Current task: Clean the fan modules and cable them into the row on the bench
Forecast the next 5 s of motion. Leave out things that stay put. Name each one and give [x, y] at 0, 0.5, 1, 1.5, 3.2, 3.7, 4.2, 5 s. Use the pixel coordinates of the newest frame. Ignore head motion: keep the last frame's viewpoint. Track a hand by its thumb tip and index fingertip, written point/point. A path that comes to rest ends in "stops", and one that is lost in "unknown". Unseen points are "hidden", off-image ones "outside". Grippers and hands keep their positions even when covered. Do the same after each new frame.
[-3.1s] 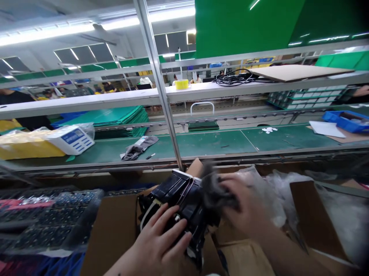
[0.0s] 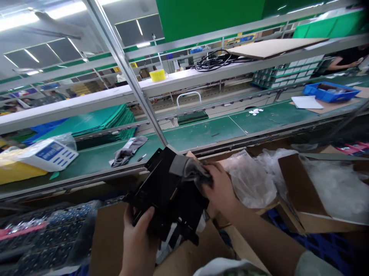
black fan module: hidden [188, 198] [183, 203] [197, 187] [217, 165] stops
grey wiping cloth: [191, 170] [156, 203] [178, 168] [208, 153] [272, 258] [257, 243] [246, 268] [221, 261]
right hand: [202, 194]/[196, 177] [181, 204]/[171, 188] [196, 181]/[190, 168] [212, 168]/[209, 158] [280, 263]/[276, 262] [261, 242]/[259, 242] [248, 264]/[250, 260] [223, 260]/[224, 255]

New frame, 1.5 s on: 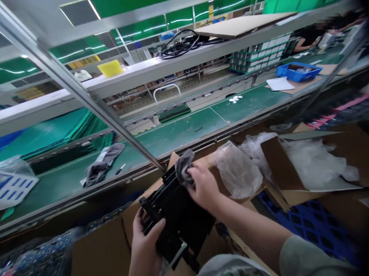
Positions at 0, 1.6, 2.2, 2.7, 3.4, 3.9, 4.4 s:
black fan module: [176, 215] [205, 164] stops
grey wiping cloth: [184, 167] [266, 248] [251, 236] [244, 264] [220, 265] [222, 268] [224, 268]
translucent plastic bag: hidden [169, 247] [169, 247] [169, 247] [169, 247] [164, 265] [166, 264]
left hand: [163, 216]/[146, 205] [205, 157]/[197, 155] [190, 215]/[187, 214] [162, 254]/[159, 260] [165, 272]/[167, 271] [156, 265]/[151, 271] [161, 257]/[150, 268]
right hand: [190, 187]/[186, 175] [274, 252]/[270, 250] [255, 236]/[253, 235] [245, 260]/[247, 255] [221, 264]/[222, 256] [224, 265]/[225, 259] [226, 265]/[227, 258]

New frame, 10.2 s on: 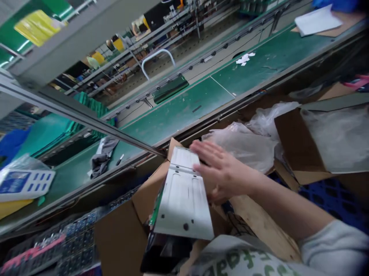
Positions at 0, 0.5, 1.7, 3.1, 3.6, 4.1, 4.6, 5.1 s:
grey wiping cloth: hidden hidden [231, 176] [181, 220] [184, 250] [190, 206] [197, 215] [202, 202]
black fan module: hidden outside [192, 214] [171, 249] [169, 219] [175, 218] [170, 210] [182, 202]
right hand: [207, 197]/[193, 169] outside/[162, 207] [228, 185]/[228, 177] [187, 228]/[184, 212] [196, 255]/[192, 239] [191, 214]/[190, 200] [202, 229]/[201, 216] [209, 211]/[208, 200]

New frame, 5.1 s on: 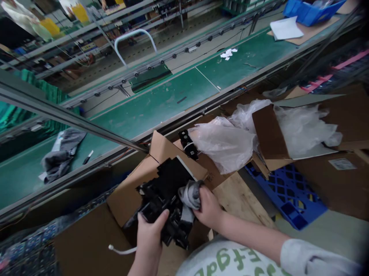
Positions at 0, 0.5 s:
grey wiping cloth: [190, 196] [200, 185]
black fan module: [167, 199] [178, 196]
left hand: [168, 209]/[152, 202] [166, 217]/[179, 205]
right hand: [198, 205]/[196, 194] [209, 196]/[206, 188]

